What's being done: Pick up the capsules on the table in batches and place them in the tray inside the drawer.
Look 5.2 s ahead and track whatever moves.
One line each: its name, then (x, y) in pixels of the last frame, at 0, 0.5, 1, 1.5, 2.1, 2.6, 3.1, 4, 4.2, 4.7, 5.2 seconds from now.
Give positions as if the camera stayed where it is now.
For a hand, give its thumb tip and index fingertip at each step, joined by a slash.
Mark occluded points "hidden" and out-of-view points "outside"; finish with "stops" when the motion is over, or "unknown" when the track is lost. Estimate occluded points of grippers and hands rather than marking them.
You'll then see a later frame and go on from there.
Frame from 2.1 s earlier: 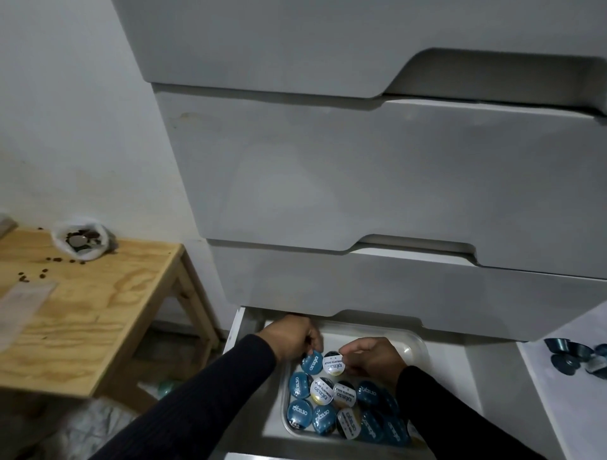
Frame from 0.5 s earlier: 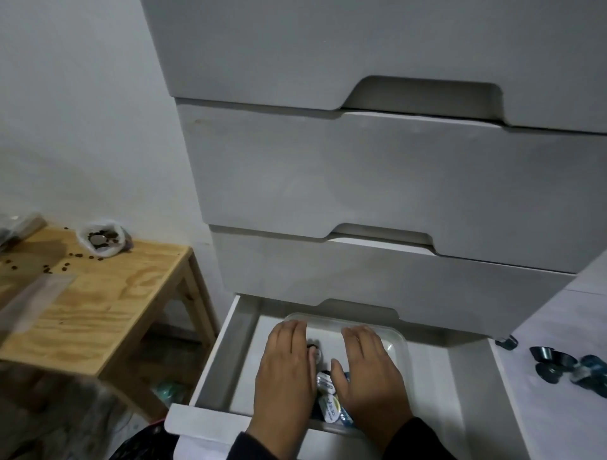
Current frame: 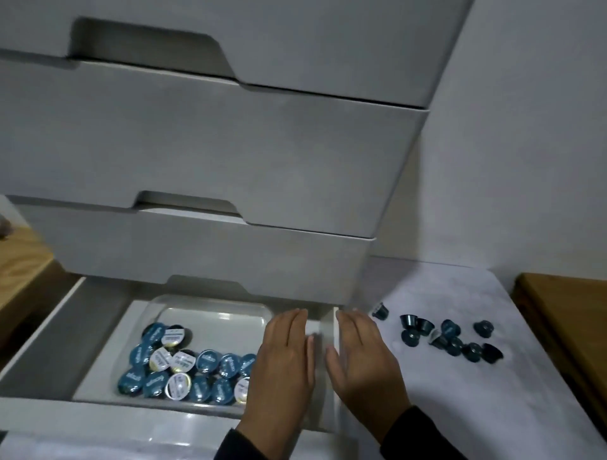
white-lidded coffee capsule: (379, 311) (379, 311) (387, 312) (397, 323) (402, 329) (406, 335) (423, 328) (211, 333) (209, 327) (208, 338) (202, 343)
white-lidded coffee capsule: (411, 337) (411, 337) (413, 337) (416, 346) (429, 359) (433, 358) (447, 331) (239, 334) (233, 331) (228, 340) (224, 342)
left hand: (318, 348)/(310, 316) (404, 332)/(392, 318) (390, 310)/(388, 302) (392, 314)/(396, 312) (395, 323)/(404, 319) (399, 332)/(411, 327) (417, 326)/(433, 318) (197, 323)/(213, 322) (198, 313)/(210, 316) (195, 325)/(205, 327) (193, 324)/(204, 326)
right hand: (332, 344)/(343, 318) (426, 376)/(427, 346) (417, 352)/(410, 339) (421, 353)/(418, 352) (430, 351)/(429, 352) (441, 366)/(441, 364) (459, 336)/(456, 326) (251, 331)/(244, 324) (241, 329)/(236, 324) (238, 338)/(229, 336) (227, 331)/(230, 330)

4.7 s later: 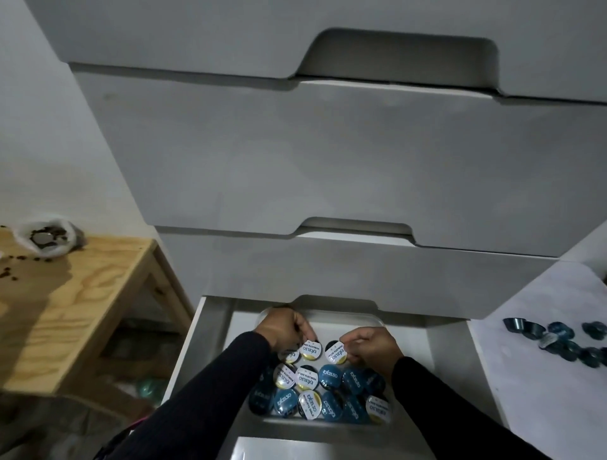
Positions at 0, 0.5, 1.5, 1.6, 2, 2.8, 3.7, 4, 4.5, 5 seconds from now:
blue-lidded coffee capsule: (514, 325) (514, 325) (514, 325) (514, 325) (514, 325) (525, 322) (521, 336) (552, 327) (524, 340) (358, 341)
white-lidded coffee capsule: (551, 342) (551, 342) (551, 342) (551, 342) (551, 342) (545, 343) (547, 364) (573, 342) (549, 335) (379, 350)
left hand: (300, 337)/(313, 340) (302, 337)/(315, 340) (433, 366)/(421, 337) (486, 366)/(473, 337) outside/(594, 377) (541, 325)/(538, 315) (517, 336)/(525, 328) (548, 328)/(562, 316) (514, 335)/(538, 324) (348, 329)/(360, 327)
right hand: (348, 351)/(341, 349) (337, 344)/(338, 341) (467, 375)/(455, 350) (520, 378)/(506, 353) outside (557, 339)/(539, 328) (568, 365)/(559, 360) (591, 346)/(592, 339) (569, 336)/(573, 331) (390, 343)/(387, 347)

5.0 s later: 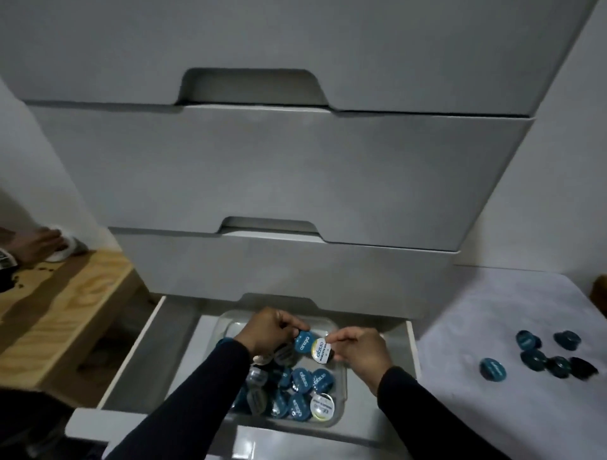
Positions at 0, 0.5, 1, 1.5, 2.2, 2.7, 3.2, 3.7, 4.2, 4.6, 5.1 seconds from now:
blue-lidded coffee capsule: (305, 342) (304, 345) (301, 356) stops
blue-lidded coffee capsule: (492, 370) (492, 370) (492, 370) (492, 370) (492, 370) (492, 370) (495, 367) (490, 372) (491, 374) (505, 368) (455, 337)
blue-lidded coffee capsule: (534, 359) (534, 359) (534, 359) (534, 359) (534, 359) (534, 359) (531, 361) (522, 370) (521, 379) (523, 371) (510, 350)
left hand: (295, 331)/(307, 329) (294, 333)/(306, 335) (292, 344)/(304, 346) (294, 337)/(300, 319) (397, 364)/(390, 332) (537, 387)/(524, 360) (507, 365)/(502, 357) (492, 370)/(497, 356) (490, 367)/(496, 357) (502, 365)/(515, 356) (467, 348)/(463, 332)
right hand: (331, 344)/(324, 345) (334, 342)/(318, 341) (327, 346)/(317, 348) (313, 345)/(320, 328) (415, 360)/(419, 331) (555, 410)/(556, 379) (544, 386)/(537, 364) (525, 365)/(527, 368) (522, 380)/(520, 373) (542, 375)/(533, 366) (532, 358)/(532, 347)

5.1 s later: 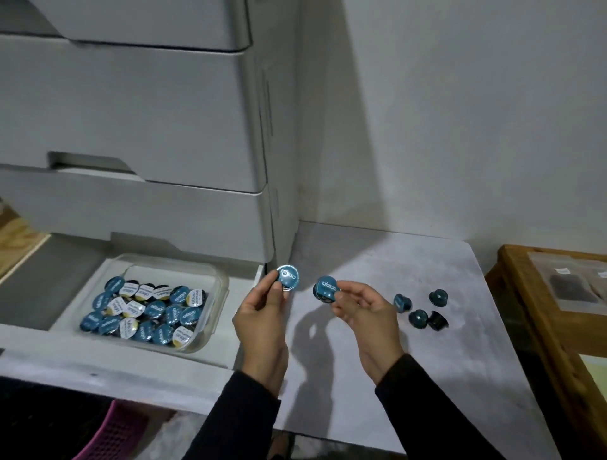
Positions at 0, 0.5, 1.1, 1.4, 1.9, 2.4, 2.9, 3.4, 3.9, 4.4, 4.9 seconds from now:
blue-lidded coffee capsule: (286, 277) (137, 268) (143, 267) (148, 275) (136, 272) (127, 271) stops
blue-lidded coffee capsule: (326, 289) (159, 274) (148, 267) (156, 273) (151, 274) (144, 275) stops
left hand: (280, 284)/(276, 269) (118, 276)/(118, 263) (121, 262)/(124, 255) (123, 266)/(130, 262) (107, 259)/(114, 258) (99, 273)/(111, 266) (99, 272)/(109, 250) (260, 295)/(260, 275) (379, 305)/(379, 287) (395, 300)/(408, 291) (399, 295)/(405, 297)
right hand: (336, 295)/(335, 284) (165, 278)/(158, 271) (149, 266)/(143, 262) (159, 270)/(151, 265) (150, 270)/(145, 267) (125, 273)/(137, 255) (109, 297)/(125, 286) (270, 297)/(285, 279) (421, 326)/(430, 314) (432, 313)/(435, 305) (431, 327)/(436, 319)

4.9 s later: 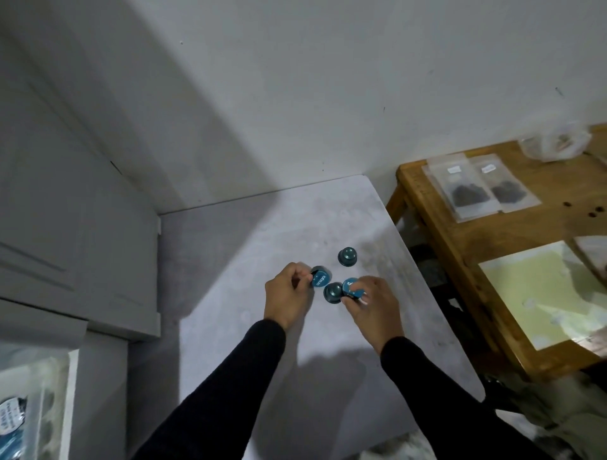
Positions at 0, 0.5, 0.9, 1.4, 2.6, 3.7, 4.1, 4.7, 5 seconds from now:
blue-lidded coffee capsule: (320, 276) (309, 284) (289, 299) (49, 400) outside outside stops
blue-lidded coffee capsule: (353, 288) (350, 296) (329, 312) (97, 415) outside outside stops
left hand: (307, 278)/(313, 279) (295, 286)/(307, 282) (275, 311)/(282, 302) (18, 430)/(12, 416) outside outside outside (276, 383)/(272, 344) (322, 294)/(322, 273)
right hand: (349, 299)/(352, 288) (359, 296)/(354, 290) (342, 311)/(336, 303) (142, 385)/(128, 378) outside outside outside/(13, 438) (330, 319)/(334, 290) (353, 279)/(352, 260)

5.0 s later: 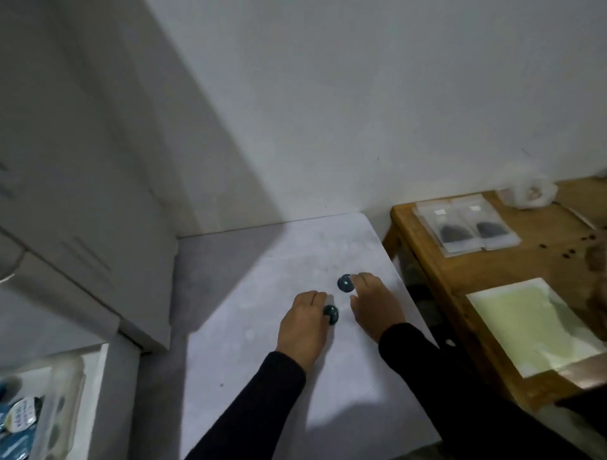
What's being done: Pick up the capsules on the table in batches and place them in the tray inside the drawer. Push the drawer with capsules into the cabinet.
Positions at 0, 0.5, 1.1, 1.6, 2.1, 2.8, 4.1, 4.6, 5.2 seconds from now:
blue-lidded coffee capsule: (330, 314) (328, 308) (316, 302) (311, 298) (296, 297) outside outside outside outside
blue-lidded coffee capsule: (346, 283) (343, 288) (340, 290) (338, 295) (320, 292) (32, 411) outside outside outside
left hand: (329, 307)/(329, 289) (339, 307)/(338, 294) (309, 295)/(319, 290) (305, 295)/(311, 289) (284, 297)/(287, 284) (17, 403)/(19, 386) outside outside/(3, 378) outside
right hand: (355, 297)/(354, 281) (342, 284)/(341, 272) (329, 290)/(335, 281) (341, 290)/(341, 282) (328, 294)/(327, 280) (96, 384)/(80, 381) (38, 378)/(21, 386) (30, 406)/(22, 423) outside

